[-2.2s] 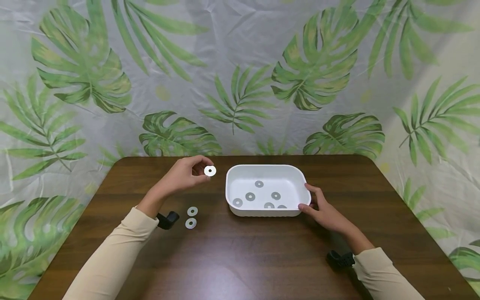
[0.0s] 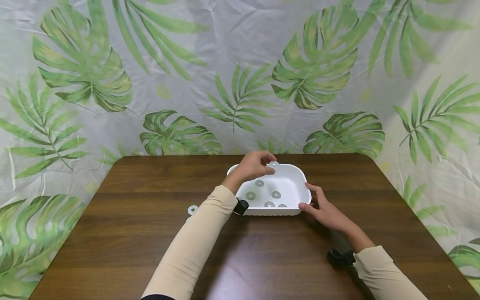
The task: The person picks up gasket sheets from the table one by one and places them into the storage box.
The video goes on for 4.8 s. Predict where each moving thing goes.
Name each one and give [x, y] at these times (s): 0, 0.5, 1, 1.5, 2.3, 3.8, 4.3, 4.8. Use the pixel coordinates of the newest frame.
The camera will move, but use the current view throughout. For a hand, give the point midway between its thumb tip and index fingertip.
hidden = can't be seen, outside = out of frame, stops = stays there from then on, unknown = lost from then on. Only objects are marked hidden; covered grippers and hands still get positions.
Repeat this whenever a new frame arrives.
round silver metal gasket: [274, 165] [271, 188] stops
left hand: [278, 166] [272, 163] [228, 171] [208, 202] [192, 205] [198, 210] stops

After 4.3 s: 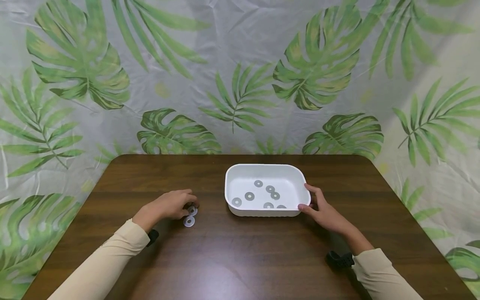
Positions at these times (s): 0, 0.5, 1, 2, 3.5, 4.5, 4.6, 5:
round silver metal gasket: [192, 211] [192, 210] [191, 208] [187, 207] [235, 158] [254, 168] [257, 168] [262, 170]
left hand: [197, 210] [196, 209] [195, 206] [192, 208] [239, 161] [259, 170] [262, 170] [267, 171]

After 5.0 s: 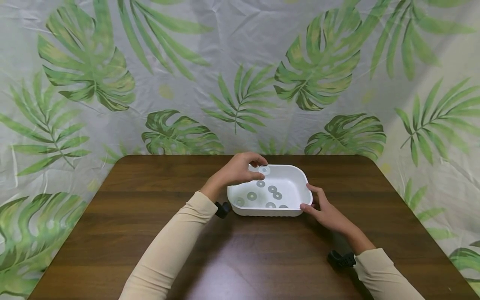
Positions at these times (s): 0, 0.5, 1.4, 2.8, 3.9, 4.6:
round silver metal gasket: [264, 170] [265, 195] [260, 202] stops
left hand: [269, 171] [270, 169] [198, 203] [196, 218] stops

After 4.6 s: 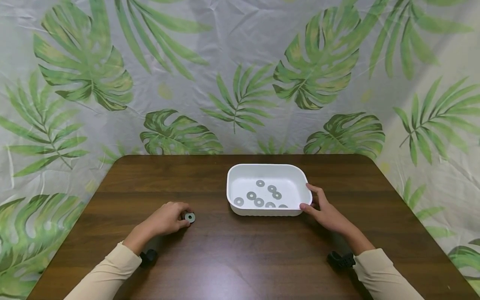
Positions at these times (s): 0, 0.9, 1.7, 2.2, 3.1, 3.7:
round silver metal gasket: [190, 217] [208, 166] [247, 145] [261, 164] [264, 171] [261, 194]
left hand: [195, 217] [213, 168] [252, 146] [265, 165] [269, 173] [246, 163]

